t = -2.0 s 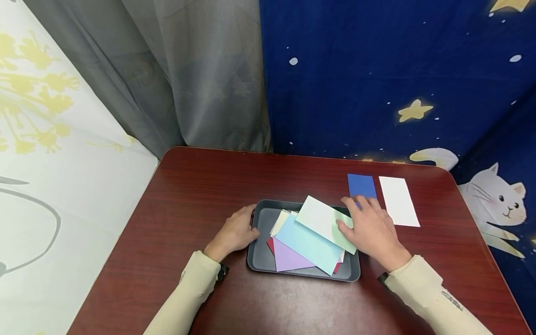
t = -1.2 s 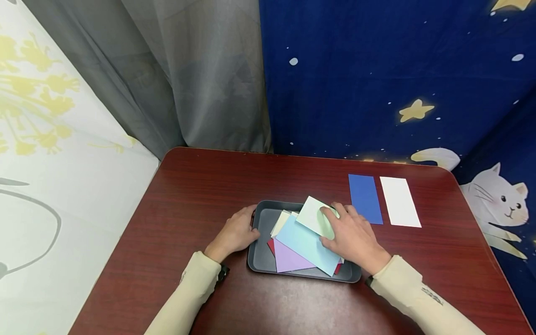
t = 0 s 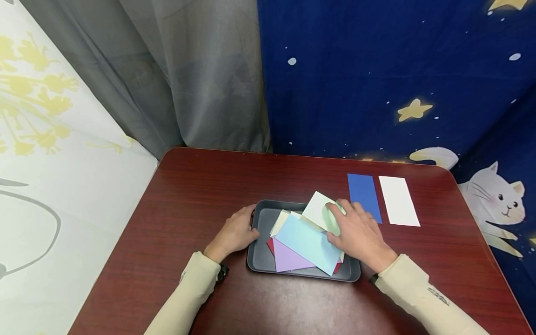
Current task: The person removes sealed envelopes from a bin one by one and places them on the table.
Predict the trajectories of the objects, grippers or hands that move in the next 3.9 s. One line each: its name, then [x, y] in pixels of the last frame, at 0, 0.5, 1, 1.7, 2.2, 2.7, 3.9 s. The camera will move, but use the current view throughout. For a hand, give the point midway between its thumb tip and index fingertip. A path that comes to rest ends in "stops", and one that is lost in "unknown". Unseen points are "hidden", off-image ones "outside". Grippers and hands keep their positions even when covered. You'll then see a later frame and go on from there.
pale green envelope: [335, 221] [343, 214] [351, 210] [362, 205] [372, 201] [384, 199] [412, 196]
right hand: [324, 220] [333, 215] [341, 210] [349, 205] [359, 202] [371, 201] [401, 197]

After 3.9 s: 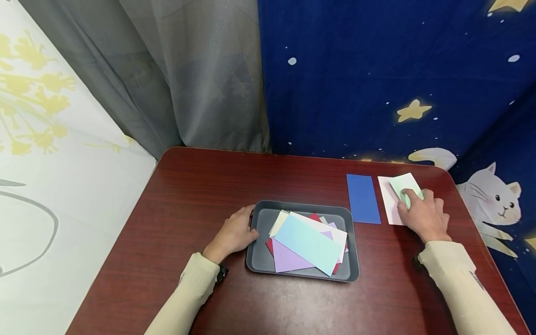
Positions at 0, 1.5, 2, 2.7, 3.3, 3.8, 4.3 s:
pale green envelope: [411, 196] [434, 202] stops
right hand: [401, 198] [421, 196] [424, 196] [383, 196] [331, 215] [299, 241] [296, 249]

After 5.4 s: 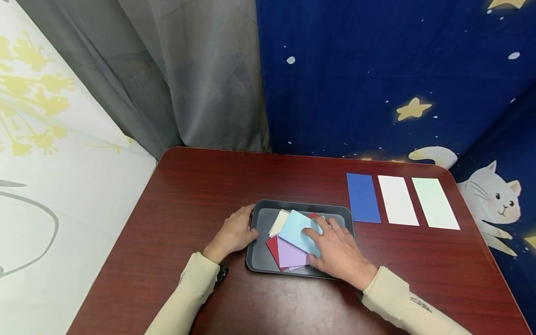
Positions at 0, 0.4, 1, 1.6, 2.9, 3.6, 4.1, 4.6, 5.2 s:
light blue envelope: [312, 237] [319, 231] [333, 228] [349, 232] [378, 258] [375, 263] stops
right hand: [303, 244] [310, 236] [324, 235] [342, 238] [369, 254] [361, 257] [361, 258] [362, 247] [341, 243]

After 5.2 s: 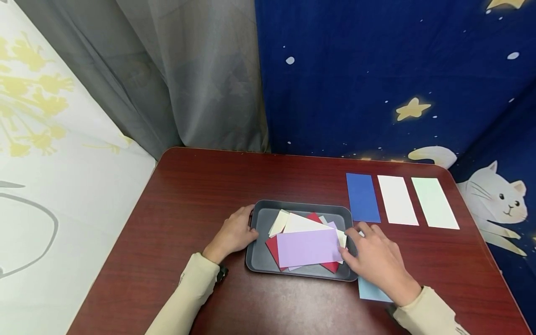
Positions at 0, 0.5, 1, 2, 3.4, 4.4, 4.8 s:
lavender envelope: [308, 248] [308, 248] [309, 248] [309, 249] [330, 235] [368, 235] [386, 242]
right hand: [341, 244] [318, 248] [306, 254] [306, 256] [329, 245] [366, 247] [385, 252]

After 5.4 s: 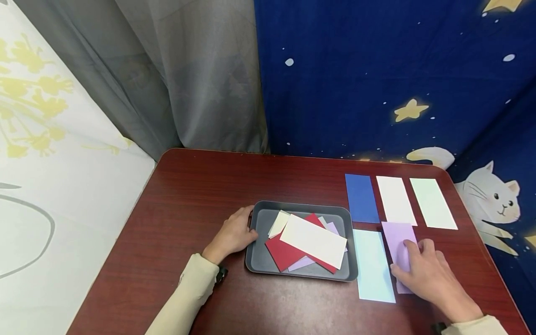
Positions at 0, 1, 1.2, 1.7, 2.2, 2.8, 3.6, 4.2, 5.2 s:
lavender envelope: [405, 257] [410, 265] stops
right hand: [398, 258] [397, 264] [396, 263] [381, 248] [348, 238] [311, 241] [304, 249] [304, 249] [312, 241]

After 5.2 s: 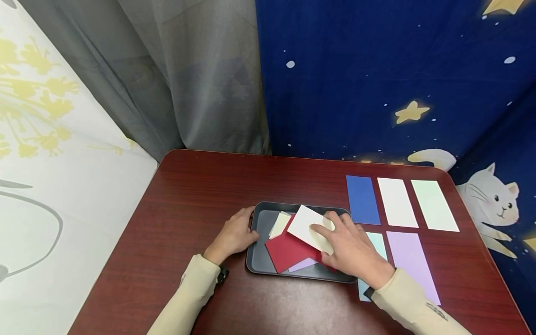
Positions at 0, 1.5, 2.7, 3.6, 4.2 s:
cream envelope: [320, 233] [349, 233] [384, 245] [428, 255] [451, 267]
right hand: [313, 242] [343, 240] [378, 246] [419, 254] [441, 266]

